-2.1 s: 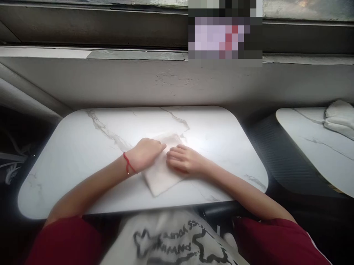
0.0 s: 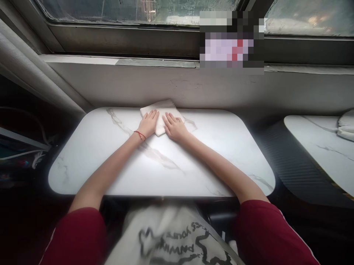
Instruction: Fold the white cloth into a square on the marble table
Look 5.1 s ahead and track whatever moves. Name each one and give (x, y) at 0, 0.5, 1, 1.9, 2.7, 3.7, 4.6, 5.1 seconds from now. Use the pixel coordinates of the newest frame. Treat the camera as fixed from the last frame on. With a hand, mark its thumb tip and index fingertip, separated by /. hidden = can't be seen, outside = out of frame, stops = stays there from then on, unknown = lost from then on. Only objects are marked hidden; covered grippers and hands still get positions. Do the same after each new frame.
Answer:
folded white cloth: (161, 117) (158, 126) (124, 165) (90, 147) (118, 122) (145, 172) (157, 129) (178, 153)
left hand: (154, 121)/(158, 113) (151, 130)/(156, 126) (122, 161)/(124, 163) (95, 153)/(94, 148) (115, 126)/(119, 121) (146, 150)/(148, 154) (153, 126)/(155, 123) (178, 149)/(179, 143)
right hand: (165, 126)/(162, 117) (163, 139)/(161, 127) (135, 175)/(134, 167) (98, 160)/(96, 154) (122, 131)/(117, 123) (144, 169)/(145, 167) (160, 132)/(155, 128) (180, 147)/(179, 148)

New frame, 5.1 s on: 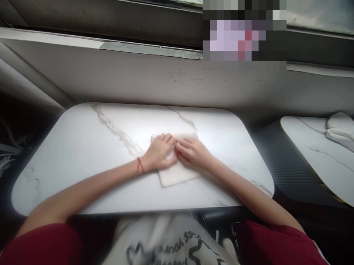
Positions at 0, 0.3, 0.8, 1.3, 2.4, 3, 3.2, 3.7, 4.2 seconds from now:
folded white cloth: (176, 158) (190, 161) (204, 123) (204, 122) (246, 165) (230, 127) (222, 121) (213, 113) (213, 116)
left hand: (176, 154)/(177, 147) (190, 156)/(188, 149) (205, 122)/(205, 117) (204, 123)/(205, 117) (234, 168)/(229, 162) (225, 129)/(224, 127) (220, 125)/(220, 123) (214, 114)/(213, 114) (215, 113)/(213, 112)
right hand: (179, 151)/(177, 152) (192, 148)/(192, 152) (208, 122)/(202, 121) (204, 123)/(203, 122) (238, 162)/(235, 162) (229, 127)/(225, 122) (221, 120)/(218, 115) (216, 113)/(214, 110) (217, 113)/(215, 110)

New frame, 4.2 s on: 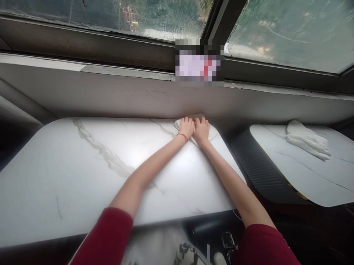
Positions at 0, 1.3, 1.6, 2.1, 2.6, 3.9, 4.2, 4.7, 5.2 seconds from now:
folded white cloth: (192, 127) (153, 142) (150, 138) (148, 133) (144, 130) (117, 191) (85, 210) (37, 200) (81, 144)
left hand: (193, 125)/(192, 124) (151, 138)/(152, 132) (148, 133)/(149, 127) (144, 128)/(145, 126) (140, 123)/(143, 121) (108, 178)/(116, 172) (80, 190)/(93, 180) (37, 190)/(54, 171) (79, 141)/(82, 131)
right hand: (195, 125)/(193, 122) (156, 141)/(158, 138) (152, 137)/(154, 133) (150, 132)/(152, 129) (148, 124)/(148, 123) (114, 184)/(119, 178) (84, 206)/(94, 195) (44, 223)/(39, 198) (83, 161)/(80, 147)

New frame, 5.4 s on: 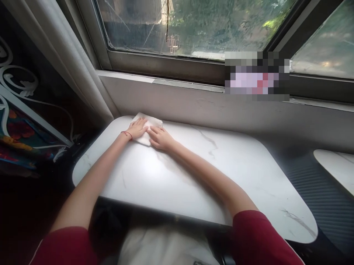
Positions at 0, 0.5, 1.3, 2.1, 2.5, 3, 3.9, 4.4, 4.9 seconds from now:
folded white cloth: (146, 129) (159, 162) (190, 150) (199, 144) (206, 170) (214, 179) (219, 146) (265, 202) (242, 156)
left hand: (147, 126)/(147, 121) (160, 157)/(159, 146) (189, 149)/(188, 148) (197, 140)/(198, 138) (200, 167)/(202, 162) (207, 165)/(208, 168) (214, 149)/(209, 149) (242, 198)/(241, 192) (242, 170)/(237, 162)
right hand: (150, 140)/(147, 132) (170, 166)/(166, 165) (194, 154)/(196, 149) (200, 145)/(201, 143) (210, 169)/(213, 169) (214, 169)/(216, 169) (223, 148)/(224, 145) (265, 187)/(266, 201) (244, 146)/(248, 153)

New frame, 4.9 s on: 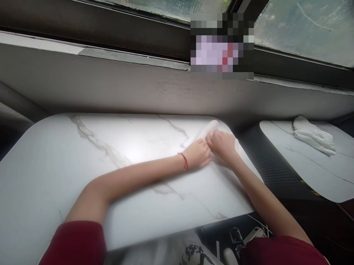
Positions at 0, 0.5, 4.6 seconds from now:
folded white cloth: (210, 144) (194, 141) (76, 220)
left hand: (212, 160)/(207, 151) (192, 142)/(189, 143) (79, 210)/(65, 216)
right hand: (211, 134)/(215, 139) (201, 135)/(199, 138) (95, 203)/(102, 212)

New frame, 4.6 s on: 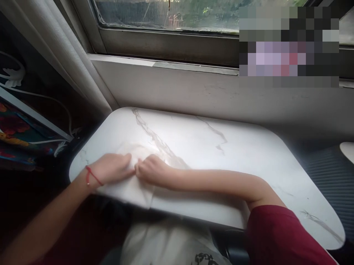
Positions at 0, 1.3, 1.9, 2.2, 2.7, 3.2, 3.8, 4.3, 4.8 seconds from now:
folded white cloth: (132, 174) (224, 132) (224, 132) (224, 131) (225, 129) (261, 186) (288, 170) (256, 134) (253, 131)
left hand: (134, 168)/(125, 170) (229, 132)/(228, 130) (227, 129)/(226, 131) (226, 129)/(225, 132) (229, 125)/(227, 124) (266, 188)/(265, 181) (298, 169)/(291, 165) (266, 130)/(260, 129) (262, 127)/(259, 128)
right hand: (145, 167)/(146, 177) (238, 130)/(229, 123) (236, 126)/(231, 123) (236, 127)/(230, 123) (234, 126)/(229, 122) (284, 184)/(270, 175) (307, 174)/(295, 163) (270, 132)/(265, 127) (267, 129)/(263, 128)

